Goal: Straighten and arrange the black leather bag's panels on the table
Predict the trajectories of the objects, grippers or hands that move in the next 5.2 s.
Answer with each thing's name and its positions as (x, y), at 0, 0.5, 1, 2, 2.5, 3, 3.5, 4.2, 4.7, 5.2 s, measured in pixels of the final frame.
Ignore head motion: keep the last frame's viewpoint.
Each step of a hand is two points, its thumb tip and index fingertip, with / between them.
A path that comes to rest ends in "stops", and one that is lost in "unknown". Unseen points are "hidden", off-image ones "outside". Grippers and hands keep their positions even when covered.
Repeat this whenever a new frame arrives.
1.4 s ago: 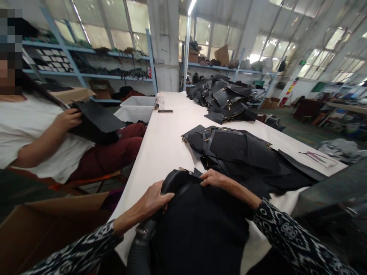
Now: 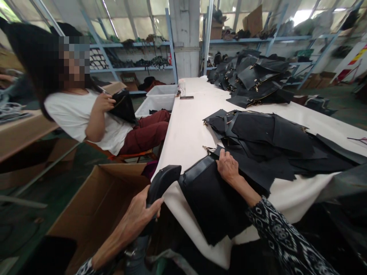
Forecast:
black vacuum nozzle with hose: (158, 188) (165, 181) (171, 169) (161, 181) (170, 179) (160, 181) (145, 190) (151, 188) (155, 190) (161, 189)
black leather bag panels: (221, 195) (219, 188) (219, 187) (219, 186) (218, 186) (220, 188) (220, 184) (233, 157) (223, 197) (223, 201)
left hand: (165, 198)/(159, 200) (170, 190)/(166, 192) (178, 170)/(174, 171) (166, 185)/(163, 187) (174, 183)/(171, 184) (167, 186)/(165, 187) (155, 192)/(152, 194) (159, 193)/(158, 194) (164, 196)/(162, 193) (169, 194)/(167, 191)
right hand: (220, 160)/(221, 153) (220, 157)/(219, 159) (219, 156)/(219, 159) (219, 156)/(219, 159) (220, 156)/(220, 159) (220, 183)/(219, 169) (238, 194)/(223, 183) (252, 131)/(246, 135) (252, 168)/(258, 172) (208, 183)/(203, 171)

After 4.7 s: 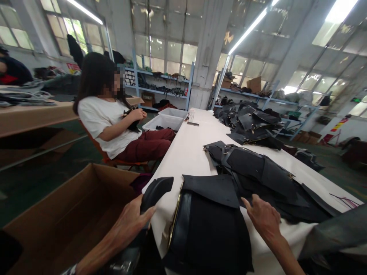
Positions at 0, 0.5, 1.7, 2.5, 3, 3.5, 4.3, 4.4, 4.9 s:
black vacuum nozzle with hose: (150, 197) (156, 197) (161, 197) (156, 199) (164, 198) (173, 197) (208, 184) (204, 184) (205, 185)
black leather bag panels: (209, 224) (209, 229) (202, 229) (196, 189) (193, 196) (194, 207) (206, 212) stops
left hand: (158, 204)/(154, 202) (162, 203)/(159, 201) (166, 203)/(161, 207) (166, 207)/(159, 211) unknown
right hand: (240, 199)/(245, 203) (197, 205)/(195, 192) (203, 186)/(208, 188) (238, 166)/(236, 170) (208, 184)/(213, 184) (222, 192)/(216, 193) (223, 193)/(216, 184) (223, 193)/(216, 183) (220, 191)/(214, 182)

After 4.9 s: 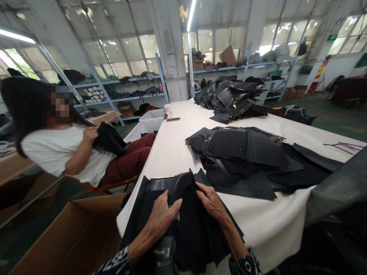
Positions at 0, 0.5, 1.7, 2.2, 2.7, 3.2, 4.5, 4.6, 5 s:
black vacuum nozzle with hose: (176, 191) (156, 203) (133, 230) (133, 231) (133, 233) (130, 236) (141, 231) (142, 232) (148, 227)
black leather bag panels: (186, 222) (181, 221) (155, 235) (153, 228) (151, 220) (166, 204) (166, 230) (174, 228) (179, 220)
left hand: (182, 198)/(179, 199) (162, 210)/(160, 216) (142, 245)/(145, 240) unknown
right hand: (198, 190)/(189, 182) (200, 185)/(207, 175) (190, 202)/(194, 194) unknown

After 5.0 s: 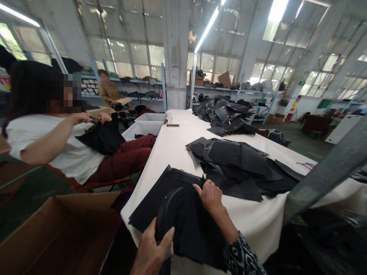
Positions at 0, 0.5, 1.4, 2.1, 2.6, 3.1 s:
black vacuum nozzle with hose: (167, 213) (175, 210) (185, 199) (168, 212) (155, 218) (158, 217)
black leather bag panels: (185, 214) (186, 220) (187, 222) (177, 222) (175, 223) (173, 227)
left hand: (173, 225)/(170, 227) (182, 223)/(178, 227) (194, 208)/(190, 210) (175, 223)/(172, 224) (159, 230)/(156, 228) (165, 229)/(163, 229)
right hand: (196, 185)/(206, 186) (208, 189)/(203, 182) (206, 195)/(201, 185) (197, 192)/(196, 185) (177, 200)/(179, 199) (188, 217)/(185, 225)

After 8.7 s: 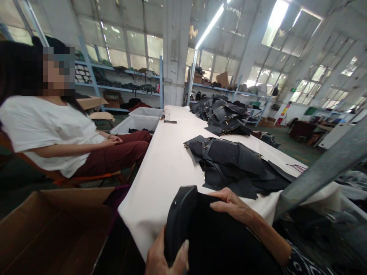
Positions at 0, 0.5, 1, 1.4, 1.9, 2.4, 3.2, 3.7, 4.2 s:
black vacuum nozzle with hose: hidden hidden (149, 228) (149, 226) (154, 223) (169, 211) (173, 206) (189, 212) (205, 217)
black leather bag panels: (227, 241) (246, 167) (211, 186) (210, 187) (210, 186) (214, 184) (216, 183) (215, 185) (212, 189)
right hand: (213, 208)/(205, 209) (236, 142)/(225, 134) (191, 210)/(190, 201) (180, 195)/(175, 193) (181, 179)/(179, 183) (192, 177)/(190, 179) (194, 177)/(192, 179) (195, 176)/(190, 176) (236, 203)/(240, 200)

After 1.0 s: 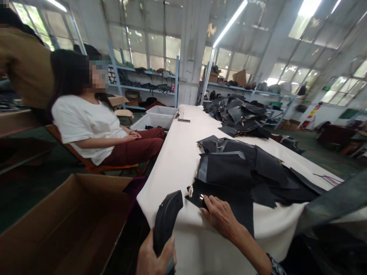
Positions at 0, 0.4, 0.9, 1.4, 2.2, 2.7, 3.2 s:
black vacuum nozzle with hose: (166, 219) (165, 217) (170, 215) (183, 205) (188, 202) (203, 209) (219, 217)
left hand: (175, 231)/(170, 236) (174, 230)/(170, 232) (178, 227)/(173, 232) (192, 217)/(185, 222) (197, 212)/(191, 220) unknown
right hand: (203, 208)/(203, 200) (193, 192)/(188, 190) (194, 176)/(193, 181) (206, 176)/(204, 178) (208, 176)/(206, 178) (209, 175)/(204, 175) (252, 208)/(255, 206)

